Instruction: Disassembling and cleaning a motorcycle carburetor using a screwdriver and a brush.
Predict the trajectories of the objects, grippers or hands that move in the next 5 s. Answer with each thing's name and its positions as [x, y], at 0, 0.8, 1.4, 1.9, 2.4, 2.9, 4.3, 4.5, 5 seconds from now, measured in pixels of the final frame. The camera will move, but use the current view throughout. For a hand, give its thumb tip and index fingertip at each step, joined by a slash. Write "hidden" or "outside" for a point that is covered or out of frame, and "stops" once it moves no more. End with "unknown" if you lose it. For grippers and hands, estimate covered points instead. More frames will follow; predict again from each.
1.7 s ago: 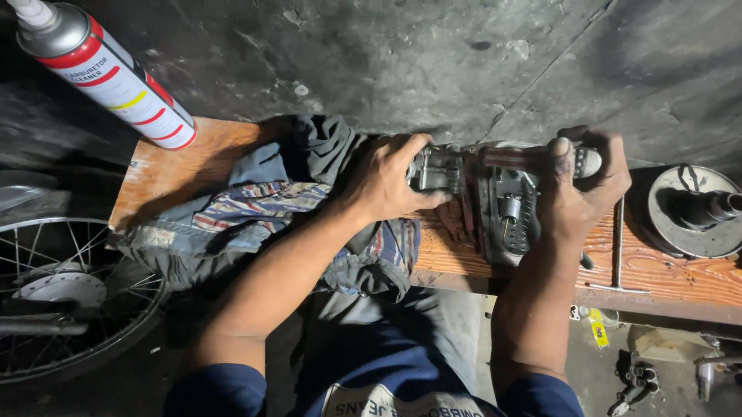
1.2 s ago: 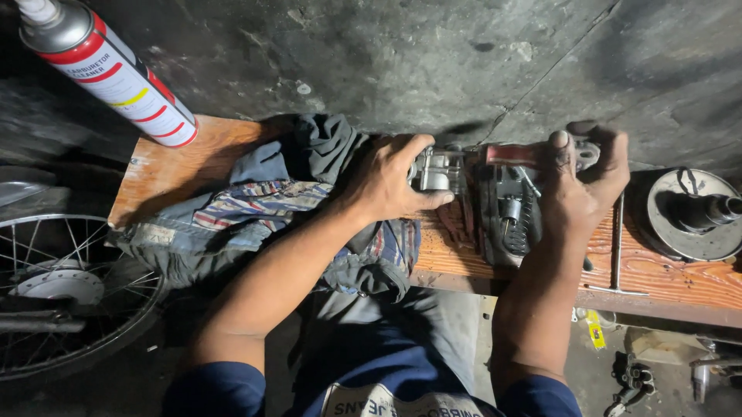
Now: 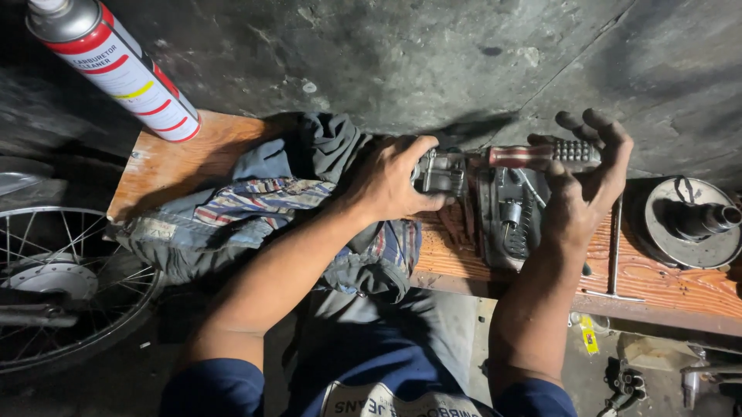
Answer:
right hand: [558, 165]/[593, 120] [561, 161]/[616, 107] [573, 155]/[589, 119] [549, 158]/[601, 111] [555, 154]/[588, 116] [545, 150]/[583, 124] [544, 156]/[578, 132] [541, 166]/[574, 138] [542, 171]/[574, 145]

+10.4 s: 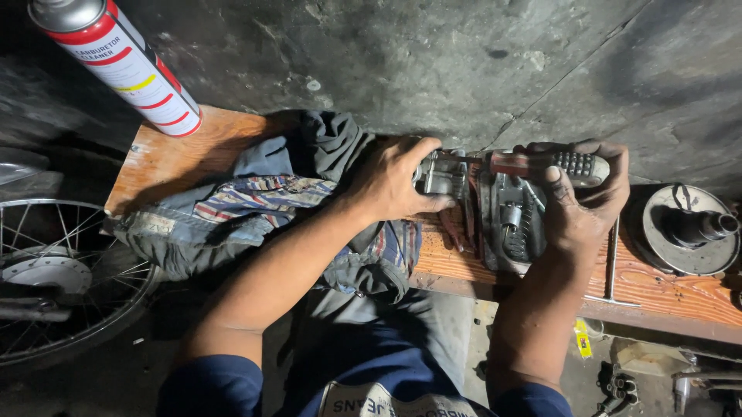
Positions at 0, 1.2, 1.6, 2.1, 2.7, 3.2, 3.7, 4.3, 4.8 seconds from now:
metal carburetor body: [441, 175] [393, 125] [391, 125] [396, 128] [410, 152] [432, 180] [463, 172] [464, 171] [454, 176]
screwdriver with studded handle: [534, 164] [453, 210] hidden hidden hidden hidden [410, 217] stops
left hand: [448, 205]/[441, 145] [384, 103]/[384, 113] [371, 98]/[377, 110] [381, 108]/[380, 114] [409, 137]/[402, 135] [414, 148]/[436, 139] [445, 194]/[444, 154] [440, 191]/[434, 147] [435, 171]/[437, 158]
right hand: [552, 169]/[577, 155] [439, 215]/[446, 204] [430, 231]/[434, 213] [420, 224]/[416, 197] [415, 205]/[464, 164] [423, 221]/[478, 160] [481, 182]/[466, 172] [489, 188]/[458, 173] [463, 203]/[466, 177]

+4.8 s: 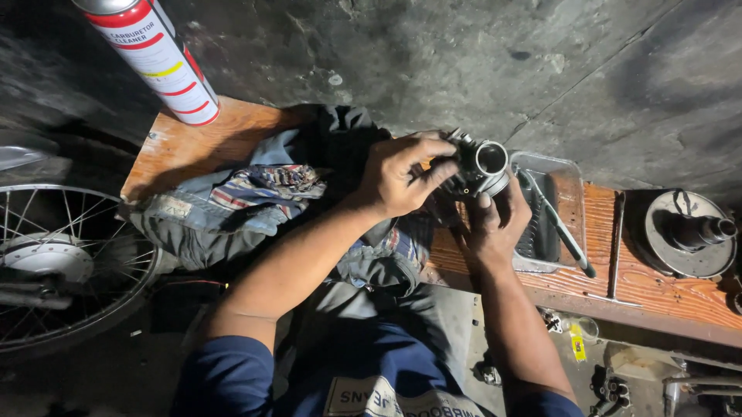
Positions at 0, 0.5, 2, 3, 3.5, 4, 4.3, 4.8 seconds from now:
metal carburetor body: [473, 169] [476, 168] [468, 185] [467, 183] [469, 183] [466, 171] [432, 127] [441, 135]
left hand: [455, 163]/[458, 151] [422, 130]/[426, 133] [468, 210]/[479, 161] [471, 214]/[472, 130] [466, 217]/[477, 139] [465, 208]/[466, 142] [443, 169]/[434, 125] [452, 175]/[435, 120]
right hand: [481, 194]/[482, 172] [485, 187]/[477, 169] [473, 222]/[494, 154] [491, 219]/[492, 159] [489, 197]/[489, 156] [490, 182]/[488, 152] [484, 194]/[481, 160] [436, 238]/[434, 221]

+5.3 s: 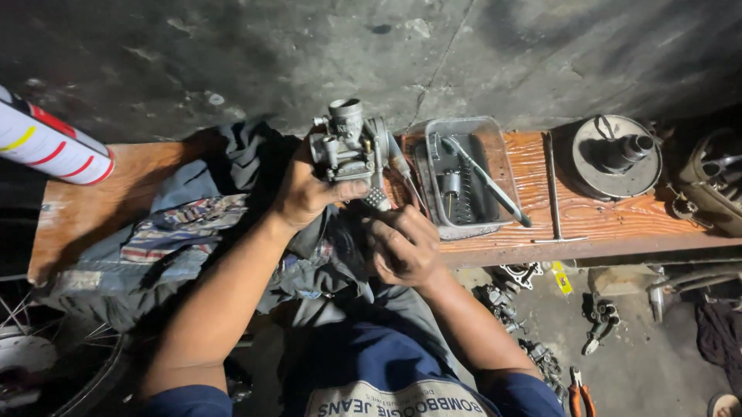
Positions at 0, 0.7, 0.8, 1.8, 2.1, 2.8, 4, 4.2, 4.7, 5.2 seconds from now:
metal carburetor body: [350, 144] [358, 149] [361, 153] [364, 156] [364, 155] [367, 157] [368, 157] [368, 159] [368, 159] [325, 133]
left hand: [370, 185]/[353, 140] [378, 188]/[369, 152] [379, 191]/[365, 150] [381, 194]/[353, 141] [378, 192]/[353, 145] [384, 193]/[350, 143] [384, 195]/[352, 140] [382, 194]/[354, 144] [385, 198]/[354, 141] [342, 165]/[292, 115]
right hand: [372, 247]/[368, 230] [436, 201]/[437, 187] [448, 189]/[448, 172] [457, 185]/[452, 172] [449, 179]/[452, 166] [450, 169]/[454, 159] [476, 145]/[478, 145] [470, 147]/[473, 146] [466, 150]/[470, 147] [465, 152]/[472, 144]

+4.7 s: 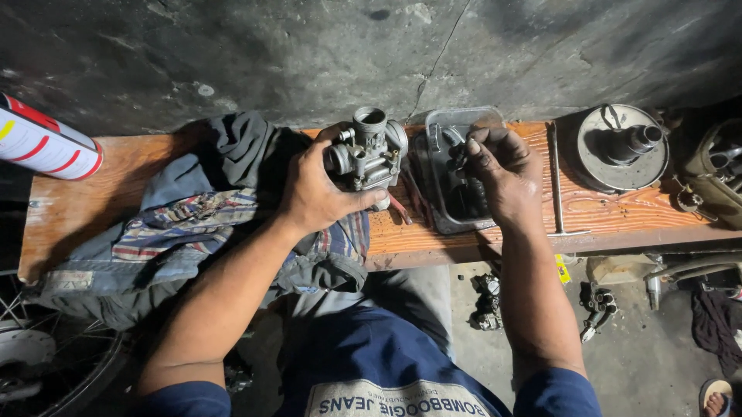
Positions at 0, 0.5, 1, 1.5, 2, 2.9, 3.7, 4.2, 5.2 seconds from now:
metal carburetor body: [366, 153] [321, 126] [336, 130] [367, 138] [369, 135] [365, 127] stops
thin cleaning brush: [496, 181] [496, 181] [496, 181] [496, 181] [496, 181] [496, 181] [499, 170] [505, 152] [499, 135]
small dark carburetor part: [459, 152] [457, 155] [452, 155] [457, 157] [457, 158] [469, 146] [460, 138] [451, 133] [445, 129]
left hand: [383, 194]/[351, 134] [339, 160]/[286, 108] [347, 169]/[311, 107] [352, 179]/[357, 116] [348, 171]/[354, 109] [471, 171]/[476, 130] [467, 154]/[472, 127] [461, 146]/[467, 122] [464, 151]/[473, 117]
right hand: [468, 143]/[472, 140] [466, 145]/[474, 136] [460, 148]/[467, 138] [461, 152]/[469, 142] [466, 151]/[474, 140] [480, 138]/[494, 131] [487, 175]/[495, 164] [524, 180]/[533, 165] [507, 131]/[513, 136]

